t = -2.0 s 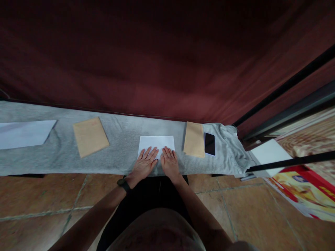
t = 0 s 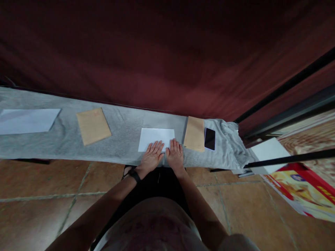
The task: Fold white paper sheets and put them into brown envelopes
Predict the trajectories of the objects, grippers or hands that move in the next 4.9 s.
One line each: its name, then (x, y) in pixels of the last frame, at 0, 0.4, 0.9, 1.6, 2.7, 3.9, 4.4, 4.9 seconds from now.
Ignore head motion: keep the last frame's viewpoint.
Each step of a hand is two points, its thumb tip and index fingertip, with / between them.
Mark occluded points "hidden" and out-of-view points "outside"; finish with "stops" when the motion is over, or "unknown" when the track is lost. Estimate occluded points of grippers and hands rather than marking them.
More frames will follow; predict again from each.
left hand: (162, 154)/(164, 145) (162, 157)/(163, 146) (161, 157)/(160, 145) (155, 151)/(153, 139) (148, 147)/(148, 148) (148, 140)/(145, 142) (155, 138)/(153, 134) (157, 142)/(154, 133)
right hand: (168, 149)/(171, 141) (168, 149)/(171, 141) (170, 147)/(173, 140) (173, 136)/(172, 137) (169, 147)/(168, 143) (167, 140)/(168, 134) (158, 145)/(161, 136) (163, 143)/(166, 135)

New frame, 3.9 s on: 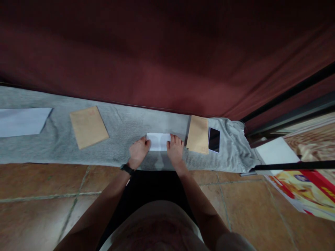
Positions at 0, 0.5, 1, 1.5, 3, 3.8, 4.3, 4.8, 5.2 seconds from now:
left hand: (149, 142)/(146, 143) (156, 140)/(154, 135) (158, 144)/(155, 134) (155, 145)/(151, 135) (174, 150)/(175, 141) (163, 160)/(168, 151) (163, 162)/(167, 152) (156, 158)/(158, 149) (146, 153)/(153, 149)
right hand: (169, 142)/(170, 135) (160, 147)/(162, 138) (165, 145)/(168, 137) (163, 145)/(166, 136) (168, 160)/(168, 152) (171, 159)/(169, 152) (167, 152)/(167, 144) (168, 150)/(170, 141) (164, 154)/(165, 146)

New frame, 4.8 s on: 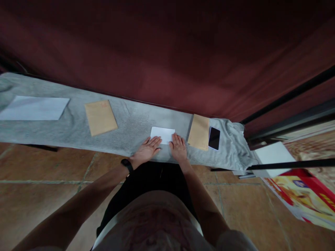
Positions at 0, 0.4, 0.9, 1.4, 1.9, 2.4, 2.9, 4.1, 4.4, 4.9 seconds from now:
folded white paper sheet: (162, 136) (162, 136) (165, 127) (164, 137) stops
left hand: (159, 149)/(162, 141) (151, 144)/(157, 141) (156, 134)/(151, 127) unknown
right hand: (171, 143)/(173, 135) (166, 146)/(168, 139) (168, 134)/(167, 133) (170, 145)/(166, 145) (162, 144)/(164, 137) (167, 146)/(171, 137) (169, 147)/(173, 138) (167, 150)/(171, 141) stops

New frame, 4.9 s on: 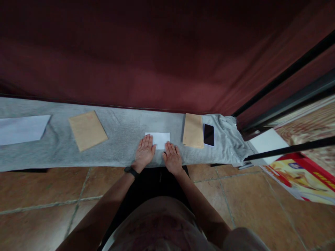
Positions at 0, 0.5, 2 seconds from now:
left hand: (155, 146)/(151, 137) (152, 147)/(151, 137) (164, 143)/(163, 136)
right hand: (164, 154)/(166, 145) (153, 145)/(154, 138) (163, 145)/(164, 136)

